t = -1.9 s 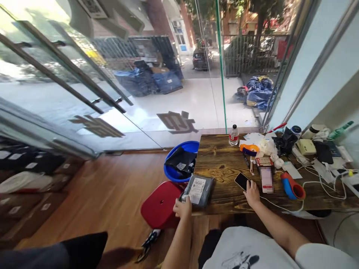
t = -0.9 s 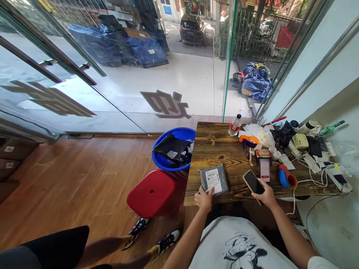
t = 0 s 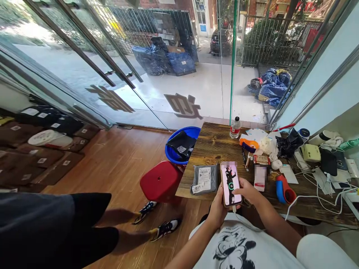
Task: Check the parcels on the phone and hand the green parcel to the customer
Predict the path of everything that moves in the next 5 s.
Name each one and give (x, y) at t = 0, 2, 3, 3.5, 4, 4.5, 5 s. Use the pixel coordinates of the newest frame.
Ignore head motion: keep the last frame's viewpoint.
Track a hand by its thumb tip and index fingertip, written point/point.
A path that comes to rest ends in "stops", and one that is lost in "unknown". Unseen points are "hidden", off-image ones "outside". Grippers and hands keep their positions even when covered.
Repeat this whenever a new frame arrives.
smartphone with white charging cable: (231, 183) (227, 181) (204, 189) (204, 188) (210, 187) (214, 186) (222, 178)
left hand: (224, 185)/(228, 178) (218, 183)/(221, 176) (200, 191)/(203, 184) (199, 190)/(205, 184) (204, 187)/(209, 181) (209, 185)/(212, 179) (210, 180)/(219, 172)

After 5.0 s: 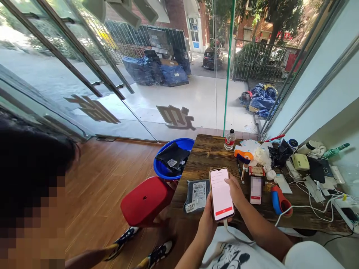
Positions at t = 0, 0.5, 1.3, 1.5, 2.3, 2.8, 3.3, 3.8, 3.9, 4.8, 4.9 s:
left hand: (210, 196)/(217, 187) (213, 195)/(216, 187) (215, 197)/(218, 188) (218, 201)/(218, 187) (218, 198)/(220, 187) (219, 201)/(219, 187) (219, 201)/(219, 188) (219, 200)/(220, 187) (219, 199)/(219, 187) (218, 202)/(220, 187) (219, 203)/(221, 187)
right hand: (223, 181)/(221, 178) (225, 181)/(222, 178) (229, 198)/(223, 198) (229, 199)/(224, 198) (229, 204)/(223, 194) (226, 200)/(222, 192) (226, 200)/(222, 192) (225, 200)/(221, 193) (225, 200)/(221, 192) (225, 206)/(222, 193) (225, 208)/(223, 192)

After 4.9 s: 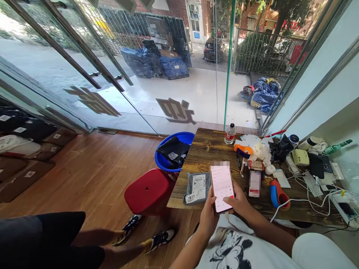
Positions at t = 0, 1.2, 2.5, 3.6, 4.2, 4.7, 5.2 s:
smartphone with white charging cable: (222, 188) (221, 188) (221, 191) (221, 191) (224, 196) stops
left hand: (217, 195)/(219, 180) (216, 195)/(217, 180) (213, 199)/(217, 181) (212, 199)/(216, 181) (210, 199)/(219, 185) stops
right hand: (223, 200)/(221, 185) (224, 195)/(220, 187) (230, 193)/(219, 187) (230, 195)/(220, 189) (233, 189)/(221, 190) stops

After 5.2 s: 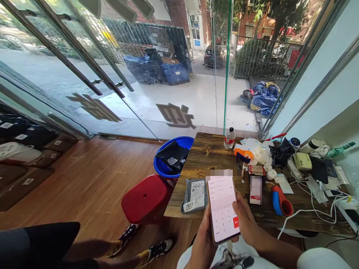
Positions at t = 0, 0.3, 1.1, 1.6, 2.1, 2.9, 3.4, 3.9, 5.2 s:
smartphone with white charging cable: (223, 208) (223, 207) (223, 204) (222, 203) (223, 199) (222, 201) (221, 202) stops
left hand: (207, 210)/(219, 196) (207, 210)/(218, 195) (207, 208)/(217, 193) (206, 207)/(217, 191) (209, 203)/(217, 190) (219, 219)/(216, 193) (214, 211)/(216, 190) (212, 211)/(216, 191) (207, 216)/(209, 194)
right hand: (231, 202)/(217, 196) (232, 201)/(219, 199) (231, 198)/(219, 197) (229, 196)/(218, 196) (228, 189)/(219, 189) (223, 212)/(219, 193) (226, 216)/(217, 196) (227, 206)/(216, 194) (221, 234)/(216, 194)

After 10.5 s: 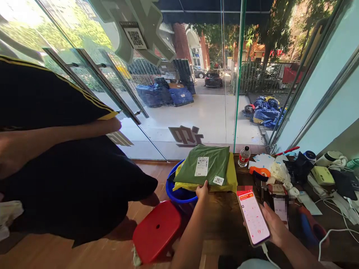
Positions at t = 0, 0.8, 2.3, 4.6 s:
smartphone with white charging cable: (253, 217) (234, 207) (221, 180) (225, 208)
brown cardboard box with label: hidden (146, 155) (146, 155) (187, 214)
left hand: (205, 178)/(206, 180) (213, 210)/(215, 211) (209, 190)/(205, 197) (188, 216)/(183, 217)
right hand: (262, 202)/(247, 203) (234, 199)/(232, 198) (220, 169)/(217, 176) (226, 197)/(220, 203)

